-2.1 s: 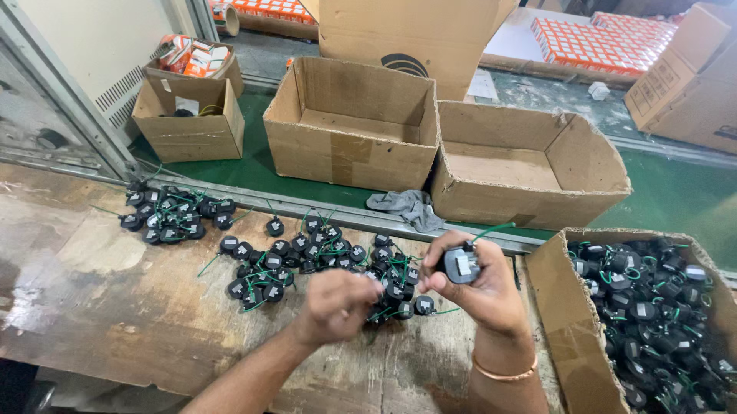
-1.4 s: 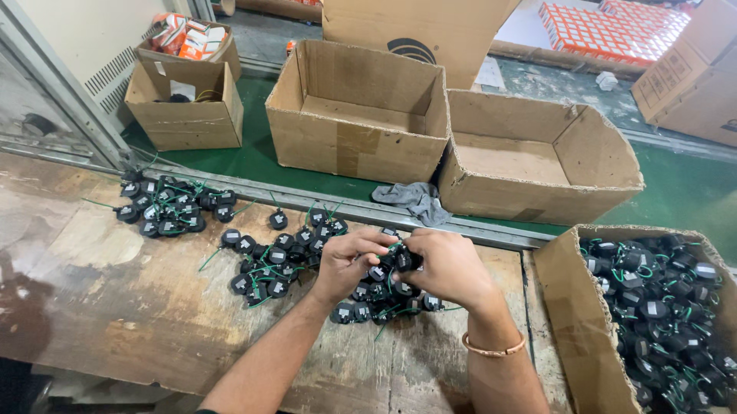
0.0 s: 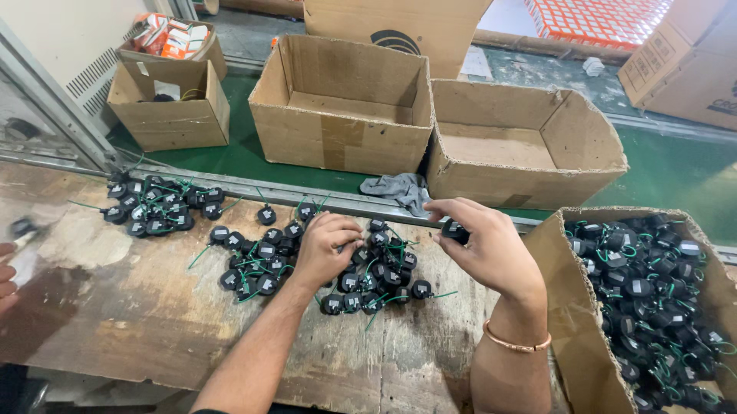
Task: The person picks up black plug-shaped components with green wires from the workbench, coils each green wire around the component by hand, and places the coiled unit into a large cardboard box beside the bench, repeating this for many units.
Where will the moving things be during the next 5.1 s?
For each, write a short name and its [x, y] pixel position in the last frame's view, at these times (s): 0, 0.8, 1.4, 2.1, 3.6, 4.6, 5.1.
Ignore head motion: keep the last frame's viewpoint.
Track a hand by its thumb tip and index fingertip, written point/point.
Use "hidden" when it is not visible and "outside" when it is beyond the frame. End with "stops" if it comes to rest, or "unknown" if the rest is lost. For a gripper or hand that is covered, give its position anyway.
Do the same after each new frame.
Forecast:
black plug with green wire: hidden [373, 240] [373, 235] [419, 210] hidden hidden hidden
black plug with green wire: hidden hidden hidden hidden [364, 237] [422, 210] [371, 241]
black plug with green wire: hidden hidden hidden hidden hidden [338, 231] [349, 242]
left hand: [361, 241]/[359, 236] [355, 242]/[357, 237] [356, 233]/[345, 228] [354, 246]/[357, 242] [358, 232]/[344, 227] [335, 221]/[338, 215] [339, 225]/[337, 219]
right hand: [439, 237]/[430, 205] [366, 260]/[362, 235] [367, 252]/[374, 227] [407, 224]/[393, 190] [359, 259]/[362, 228] [390, 224]/[400, 206] [353, 265]/[347, 235]

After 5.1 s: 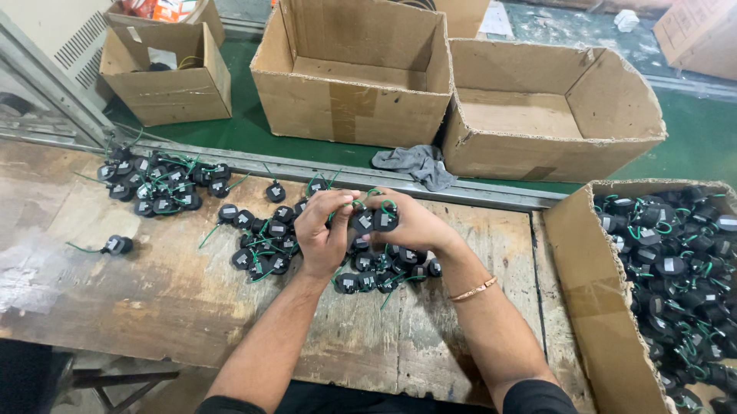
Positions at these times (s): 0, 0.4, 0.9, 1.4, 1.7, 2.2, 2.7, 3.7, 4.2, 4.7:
black plug with green wire: [386, 219] [388, 215] [443, 184] [456, 160] [429, 174] [389, 196] [395, 194] hidden hidden hidden
black plug with green wire: [363, 221] [368, 217] [415, 175] [441, 152] [376, 177] [365, 183] [369, 183] hidden hidden hidden
black plug with green wire: hidden hidden hidden [342, 198] [348, 209] [352, 206] [355, 207] [658, 178] hidden hidden
left hand: [352, 204]/[350, 197] [369, 211]/[357, 209] [346, 205]/[341, 193] [334, 192]/[335, 180] [339, 199]/[341, 195] [323, 196]/[330, 184] [355, 207]/[347, 199] [370, 227]/[369, 208] [366, 227]/[364, 211] [360, 222]/[357, 209]
right hand: [367, 244]/[360, 213] [369, 232]/[373, 209] [403, 198]/[407, 176] [448, 153]/[440, 138] [377, 188]/[371, 170] [365, 207]/[358, 179] [371, 206]/[364, 177] [716, 178]/[698, 166] outside outside

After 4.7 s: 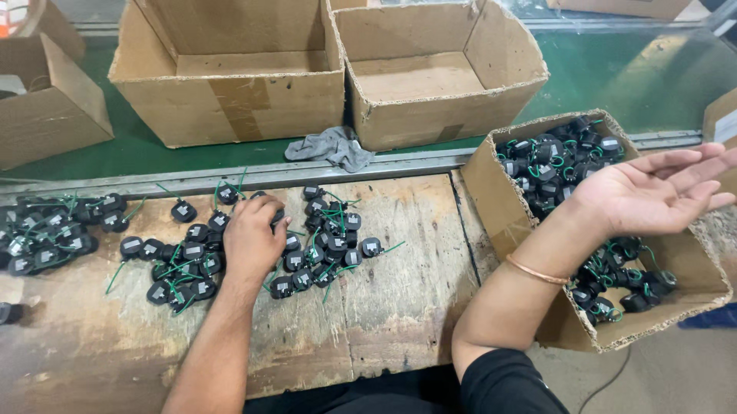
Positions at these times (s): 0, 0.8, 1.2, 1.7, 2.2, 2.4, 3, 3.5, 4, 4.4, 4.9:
black plug with green wire: hidden hidden [282, 198] [302, 219] [301, 212] [294, 218] [358, 168] [354, 170] hidden hidden hidden
black plug with green wire: hidden hidden hidden hidden hidden hidden hidden hidden [289, 236] [303, 210] hidden
black plug with green wire: hidden hidden hidden hidden hidden hidden hidden hidden hidden [265, 226] [293, 226]
left hand: [288, 221]/[281, 209] [260, 218]/[256, 209] [268, 202]/[267, 194] [261, 208]/[269, 201] [289, 215]/[283, 209] [280, 209]/[271, 207] [271, 218]/[271, 206] [272, 213]/[273, 205] [275, 215]/[275, 214] [294, 220]/[281, 213] [281, 215]/[273, 213]
right hand: [706, 188]/[736, 181] [505, 266]/[502, 232] [360, 243]/[335, 192] [304, 243]/[289, 210] [297, 227]/[294, 203] [291, 235]/[287, 206] [348, 171]/[337, 136] [338, 175]/[329, 155] [294, 258]/[277, 229] [305, 230]/[298, 206] [302, 244]/[294, 220]

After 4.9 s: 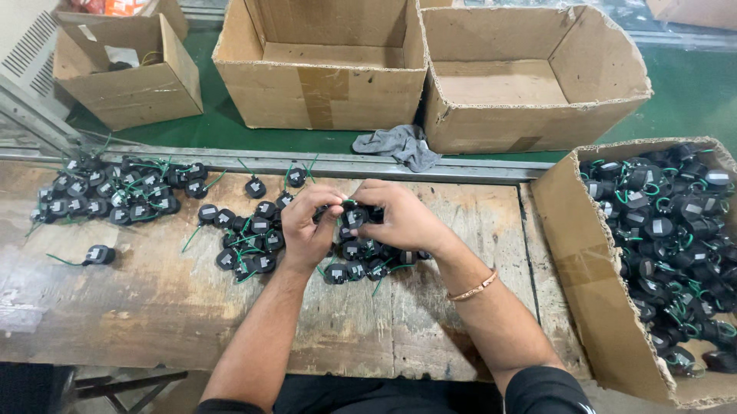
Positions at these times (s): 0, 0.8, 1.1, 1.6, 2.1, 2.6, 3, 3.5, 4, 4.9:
black plug with green wire: [355, 216] [359, 208] [355, 210] [354, 216] [360, 204] [373, 192] [372, 192] hidden hidden hidden
black plug with green wire: hidden hidden hidden hidden hidden hidden hidden [347, 212] [354, 213] [378, 198]
black plug with green wire: [296, 177] [296, 177] [296, 177] [296, 177] [302, 183] [308, 189] [314, 184] [314, 184] [314, 184] [309, 191]
left hand: [345, 204]/[338, 200] [347, 208]/[349, 195] [351, 211]/[342, 200] [350, 203]/[340, 204] [311, 183]/[306, 179] [313, 193]/[306, 180] [294, 184]/[299, 173] [336, 199]/[335, 191] [339, 208]/[339, 198] [326, 187]/[313, 182]
right hand: [360, 235]/[356, 210] [360, 226]/[363, 201] [357, 232]/[358, 206] [359, 228]/[351, 206] [360, 221]/[357, 194] [367, 210]/[374, 184] [367, 211]/[375, 187] [361, 222]/[341, 183] [350, 239]/[347, 210] [359, 219]/[372, 194]

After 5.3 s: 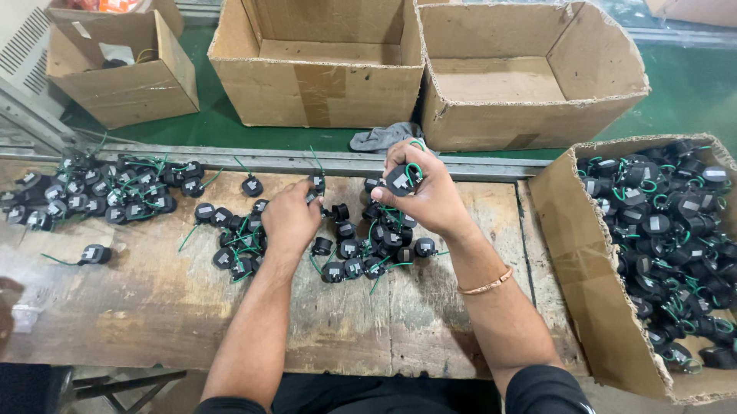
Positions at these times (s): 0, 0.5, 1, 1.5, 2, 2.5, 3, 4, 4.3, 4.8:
black plug with green wire: [400, 181] [400, 180] [399, 181] [389, 186] [356, 221] [375, 204] [367, 209] hidden hidden hidden
black plug with green wire: hidden hidden hidden [317, 200] [335, 217] [344, 204] [343, 211] [621, 138] [642, 144] hidden
left hand: [320, 200]/[311, 186] [323, 203]/[313, 200] [325, 206]/[326, 203] [298, 182]/[300, 182] [326, 200]/[319, 198] [333, 203]/[332, 193] [339, 199]/[328, 194] [345, 196]/[339, 187] [345, 197]/[341, 183] [346, 198]/[341, 178]
right hand: [371, 198]/[394, 179] [370, 196]/[393, 179] [370, 197]/[392, 180] [361, 201]/[369, 184] [337, 240]/[333, 205] [352, 225]/[350, 192] [348, 225]/[345, 195] [669, 130]/[668, 126] [690, 153]/[678, 137] outside

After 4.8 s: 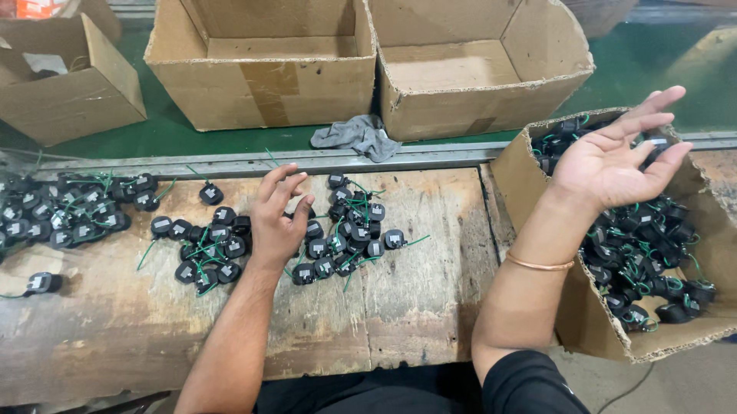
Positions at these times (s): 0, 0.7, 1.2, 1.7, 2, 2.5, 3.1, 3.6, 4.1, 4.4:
black plug with green wire: hidden hidden [320, 215] [334, 206] [322, 215] [377, 163] [350, 205] hidden hidden hidden
black plug with green wire: hidden hidden hidden [313, 229] [313, 229] [318, 230] [272, 189] [322, 213] [330, 200] [325, 205]
left hand: [311, 198]/[303, 178] [303, 217]/[309, 210] [308, 207]/[301, 202] [303, 210]/[309, 198] [313, 208]/[290, 200] [319, 238]/[329, 227] [295, 194]/[266, 202] [287, 191]/[292, 180] [310, 210]/[311, 197] [322, 209]/[308, 204]
right hand: [692, 142]/[670, 90] [602, 118]/[610, 85] [343, 216]/[329, 139] [329, 228]/[327, 208] [320, 226]/[317, 211] [362, 181]/[358, 143] [338, 223]/[314, 173] [323, 235]/[324, 214] [334, 220]/[335, 199] [329, 220]/[321, 203]

